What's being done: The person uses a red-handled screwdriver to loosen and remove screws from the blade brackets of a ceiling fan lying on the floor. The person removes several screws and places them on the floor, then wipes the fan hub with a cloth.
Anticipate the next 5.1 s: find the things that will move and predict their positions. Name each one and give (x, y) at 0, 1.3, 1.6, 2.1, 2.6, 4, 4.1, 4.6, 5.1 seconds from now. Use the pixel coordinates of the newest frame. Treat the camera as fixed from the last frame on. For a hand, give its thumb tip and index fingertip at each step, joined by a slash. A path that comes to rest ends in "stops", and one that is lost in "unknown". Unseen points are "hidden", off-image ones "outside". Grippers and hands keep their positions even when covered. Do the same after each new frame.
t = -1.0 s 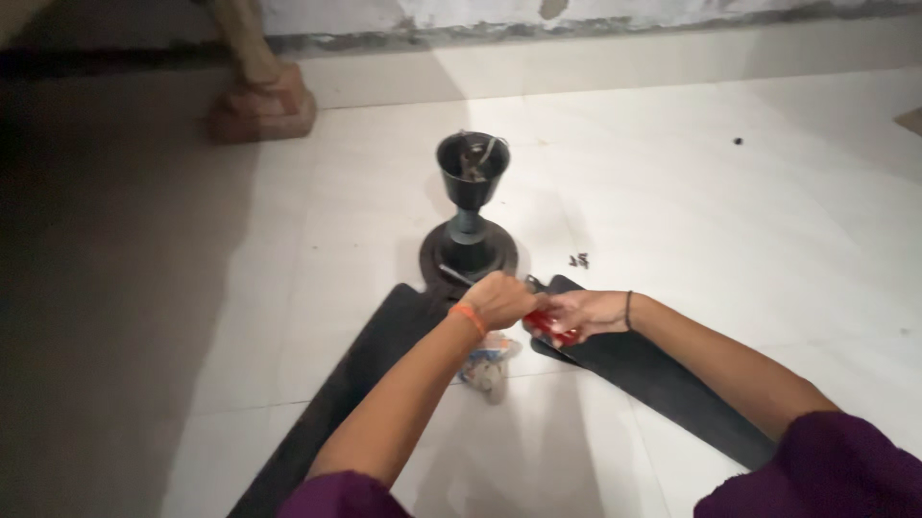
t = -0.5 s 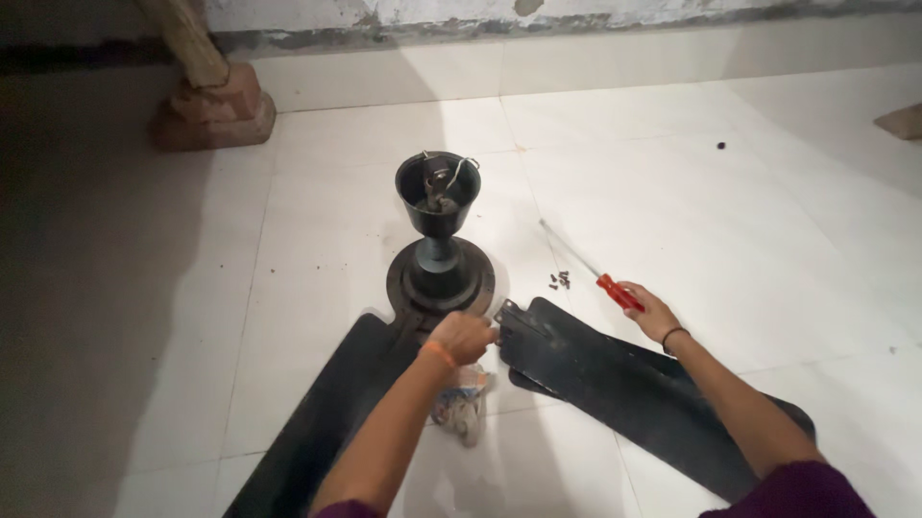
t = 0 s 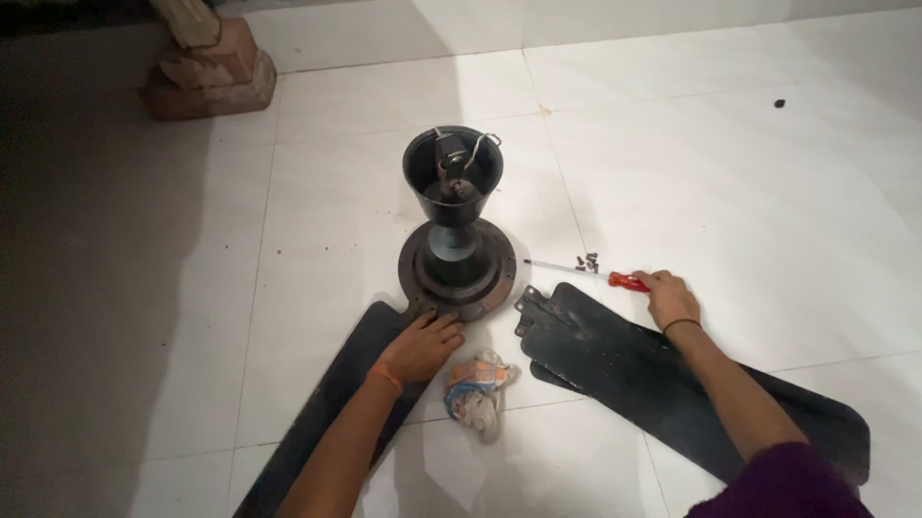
black fan blade: (323, 410) (355, 431) (350, 441) (352, 430) (290, 473) stops
white cloth with blue and orange print: (477, 391) (477, 391) (458, 413) (485, 306) (465, 249) (432, 302) (432, 309) (456, 318) (458, 307)
left hand: (447, 350)/(457, 339) (368, 371)/(343, 353) (347, 387)/(326, 364) (386, 343)/(359, 305) (467, 331)/(428, 281) (434, 325)/(424, 290) (443, 327)/(431, 296) (465, 328)/(456, 302) (429, 263)/(466, 270)
right hand: (655, 297)/(634, 276) (435, 399)/(435, 356) (472, 418)/(458, 382) (490, 299)/(494, 264) (466, 249)/(489, 213) (448, 335)/(427, 317) (452, 337)/(439, 317) (472, 292)/(472, 289) (513, 249)/(515, 243)

